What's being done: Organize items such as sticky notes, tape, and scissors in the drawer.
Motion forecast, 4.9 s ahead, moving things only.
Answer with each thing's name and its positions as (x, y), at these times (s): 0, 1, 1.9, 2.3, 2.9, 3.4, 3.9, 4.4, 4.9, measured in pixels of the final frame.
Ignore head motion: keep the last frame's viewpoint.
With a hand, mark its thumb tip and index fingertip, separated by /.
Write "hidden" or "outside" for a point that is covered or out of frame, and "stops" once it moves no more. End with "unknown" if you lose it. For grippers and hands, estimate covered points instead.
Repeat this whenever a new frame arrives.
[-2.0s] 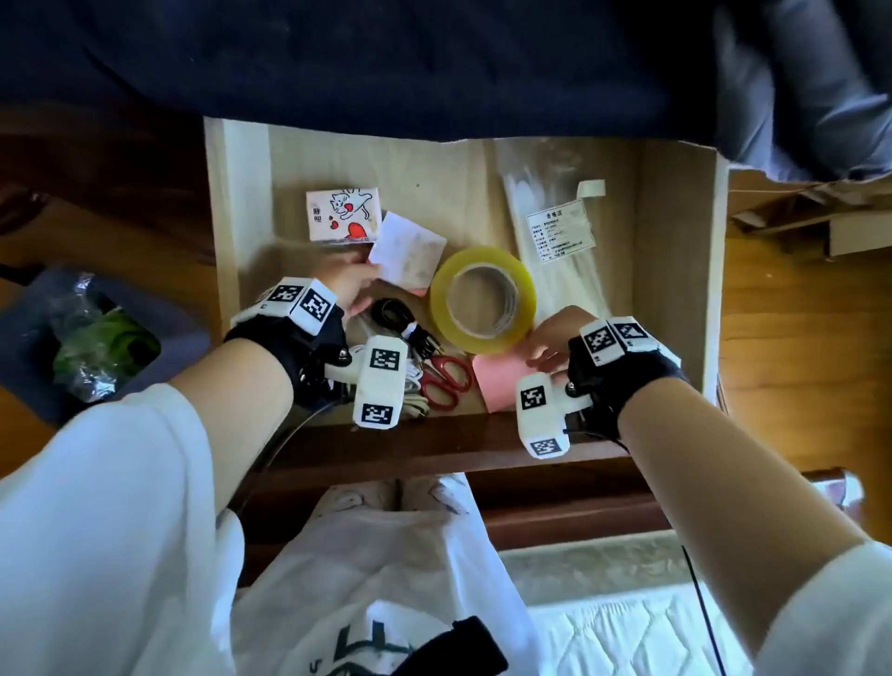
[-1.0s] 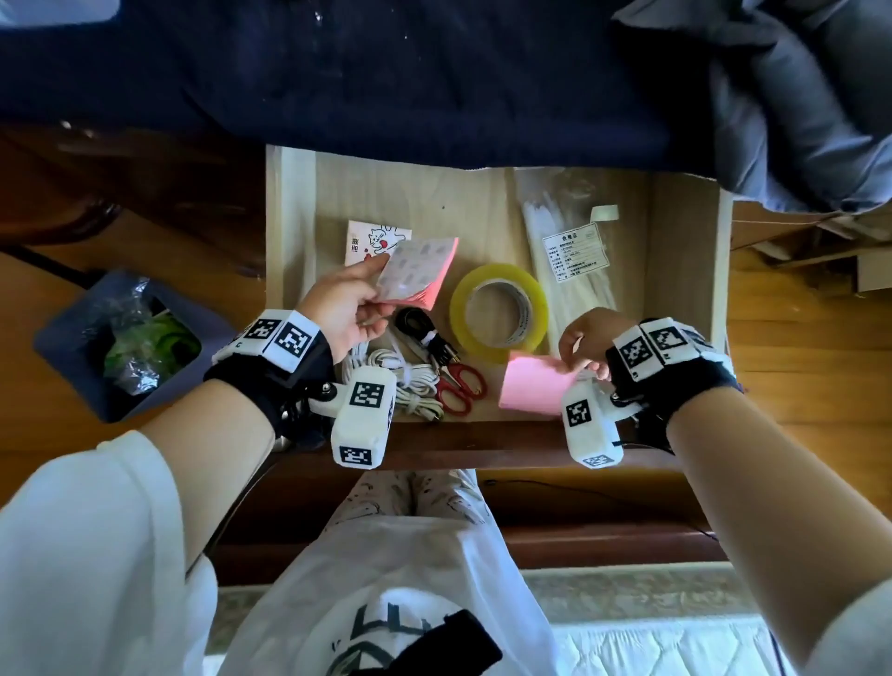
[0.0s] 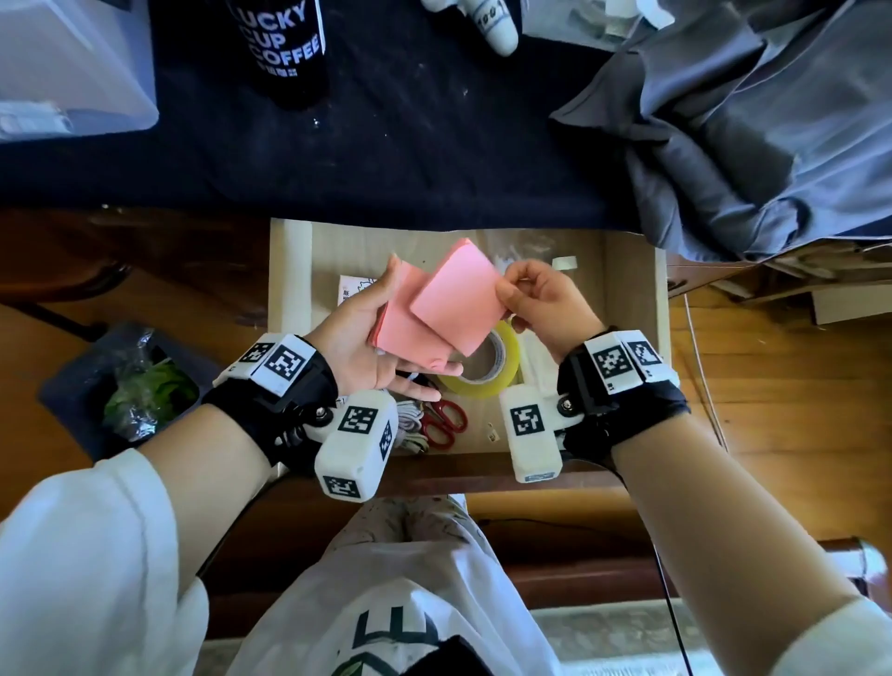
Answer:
pink sticky note pad with white backing: (406, 326) (429, 315) (418, 282) (416, 325) (414, 338) (394, 340) (398, 356) (373, 364) (359, 350)
pink sticky note pad: (461, 295) (433, 309) (465, 295) (418, 323) (415, 336) (396, 337) (399, 353) (378, 364) (364, 348)
pale blue sticky note pad: hidden hidden hidden (544, 398) (544, 398) (537, 407) (478, 335) (409, 367) (399, 368)
left hand: (395, 261)/(453, 315) (438, 289)/(459, 298) (430, 246)/(482, 289) (429, 316)/(441, 317) (427, 326)/(443, 328) (406, 325)/(425, 329) (421, 332)/(428, 339) (420, 367)/(436, 356) (397, 383)/(424, 348)
right hand: (502, 282)/(509, 285) (462, 301)/(475, 263) (489, 277)/(489, 264) (517, 374)/(516, 375) (546, 419)/(547, 417) (521, 417)/(523, 406) (484, 310)/(470, 292) (407, 360)/(409, 328) (402, 355)/(416, 333)

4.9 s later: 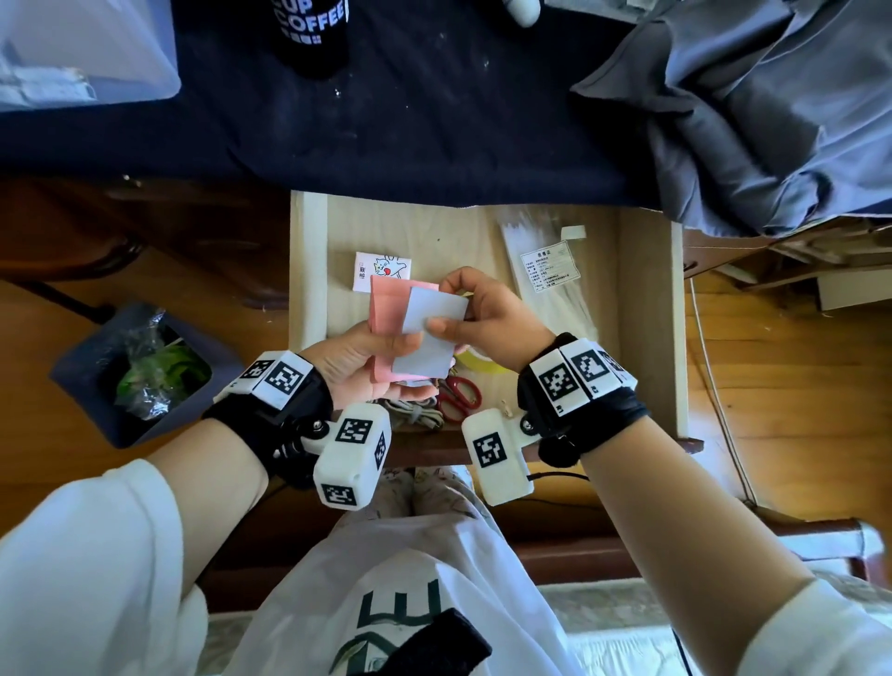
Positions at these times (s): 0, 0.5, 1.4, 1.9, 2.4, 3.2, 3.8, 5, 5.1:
pink sticky note pad with white backing: (387, 318) (374, 311) (342, 318) (333, 310) (359, 316) stops
pink sticky note pad: (393, 315) (379, 310) (344, 316) (335, 309) (376, 313) stops
pale blue sticky note pad: (429, 333) (401, 324) (357, 315) (339, 308) (354, 315) (354, 315) (354, 315) (352, 308) (351, 308)
yellow tape roll: (481, 355) (481, 355) (481, 355) (481, 355) (481, 355) (509, 311) (451, 301) (380, 382) (380, 382)
coiled white cable: hidden hidden (340, 372) (340, 372) (340, 372) (394, 368) hidden (449, 316) (449, 316)
left hand: (428, 347)/(447, 320) (414, 303)/(432, 309) (300, 311)/(292, 294) (307, 341)/(286, 323) (319, 295)/(305, 288) (406, 379)/(404, 373) (350, 279)/(373, 297) (361, 298)/(357, 305) (361, 296)/(360, 302)
right hand: (426, 326)/(440, 303) (393, 385)/(390, 258) (346, 356)/(360, 293) (345, 321)/(348, 283) (410, 298)/(420, 241) (534, 321)/(536, 305) (471, 323)/(474, 307) (386, 353)/(372, 344) (388, 352)/(372, 338)

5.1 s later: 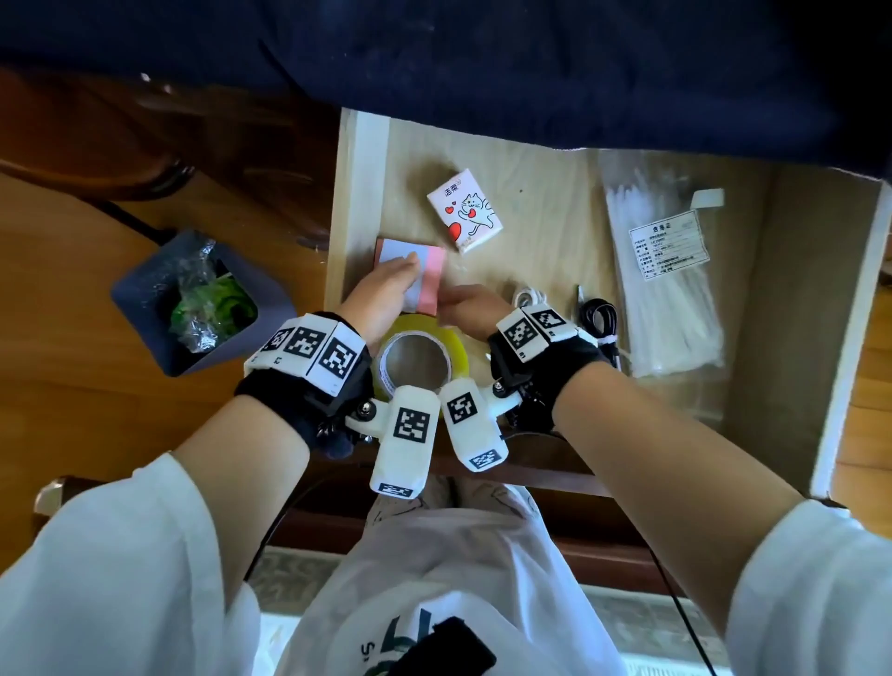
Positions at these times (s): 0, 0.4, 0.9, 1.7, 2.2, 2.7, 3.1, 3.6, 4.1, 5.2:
cartoon tissue pack: (464, 210) (464, 210) (468, 228) (468, 281) stops
coiled white cable: (527, 298) (527, 298) (527, 298) (527, 298) (547, 339) (524, 356) (533, 355) (599, 398) (575, 384) (499, 387)
coiled white cable: (465, 364) (465, 364) (465, 364) (465, 364) (541, 354) (566, 350) (578, 334) (609, 309) (606, 297) (511, 389)
left hand: (417, 257)/(415, 263) (419, 254)/(426, 265) (434, 261)/(411, 267) (479, 298)/(492, 289) (537, 338)/(531, 297) (500, 343)/(505, 321) (497, 320)/(502, 323) (547, 365)/(562, 384) (532, 347)/(533, 357) (484, 348)/(494, 338)
right hand: (442, 327)/(425, 306) (445, 315)/(427, 288) (485, 266)/(456, 216) (600, 311)/(593, 289) (555, 361)/(564, 330) (609, 329)/(617, 345) (631, 320)/(626, 338) (675, 294)/(673, 318) (659, 286)/(662, 308) (533, 383)/(511, 351)

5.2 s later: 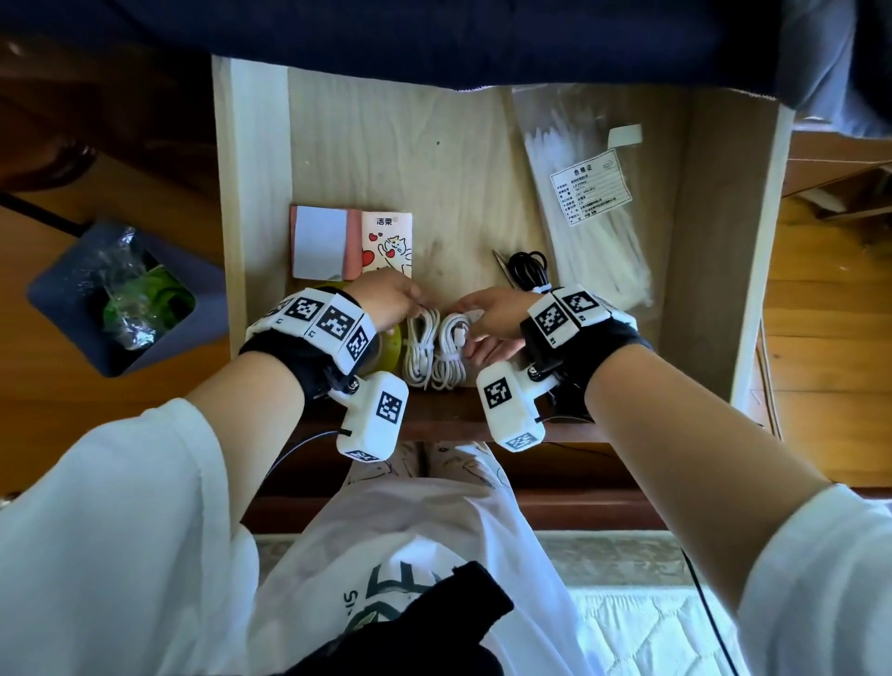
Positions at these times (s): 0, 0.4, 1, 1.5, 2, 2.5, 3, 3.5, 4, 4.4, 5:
coiled white cable: (420, 346) (433, 328) stops
small off-white coiled cable: (463, 349) (463, 349) (537, 342) (537, 344) (490, 346) stops
coiled black cable: (528, 272) (528, 272) (539, 280) (541, 284) (531, 334) stops
red-handled scissors: (507, 273) (507, 273) (507, 273) (507, 273) (507, 273) (542, 322) (541, 315) (533, 304) (558, 227) (471, 219) (472, 211)
left hand: (415, 311)/(428, 300) (464, 265)/(484, 238) (525, 332)/(526, 322) (515, 341)/(526, 328) (486, 323)/(492, 304) (493, 325)/(512, 291) (508, 312)/(508, 258) (506, 316)/(508, 283) (506, 289)/(505, 255) (426, 255)/(443, 235) (467, 240)/(482, 226)
right hand: (467, 341)/(446, 311) (556, 320)/(563, 305) (537, 307)/(548, 287) (539, 305)/(557, 305) (525, 352)/(545, 364) (556, 348)/(556, 341) (555, 334)/(555, 343) (533, 313)/(539, 320) (566, 221)/(567, 223) (479, 212)/(473, 210) (594, 219)/(594, 187)

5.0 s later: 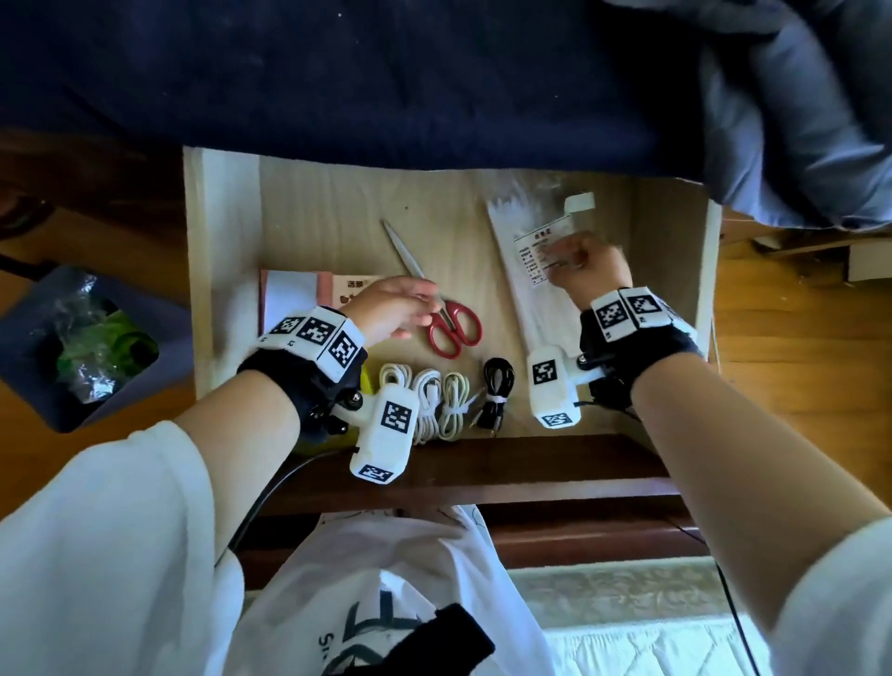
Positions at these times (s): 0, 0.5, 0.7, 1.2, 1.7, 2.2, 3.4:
red-handled scissors: (433, 295) (433, 295) (433, 295) (433, 295) (444, 306) (461, 318) (482, 306)
bag of white zip ties: (541, 268) (549, 274) (576, 292) (584, 324) (586, 294) stops
left hand: (436, 304)/(450, 289) (538, 264)/(538, 278) (566, 284)/(564, 304) (583, 322)/(580, 339) (445, 287)/(440, 276) (464, 297)/(462, 288) (427, 288)/(444, 291)
right hand: (554, 278)/(553, 248) (565, 303)/(593, 255) (576, 330)/(600, 298) (567, 361)/(577, 348) (478, 316)/(473, 291) (449, 342)/(447, 312) (490, 311)/(474, 299)

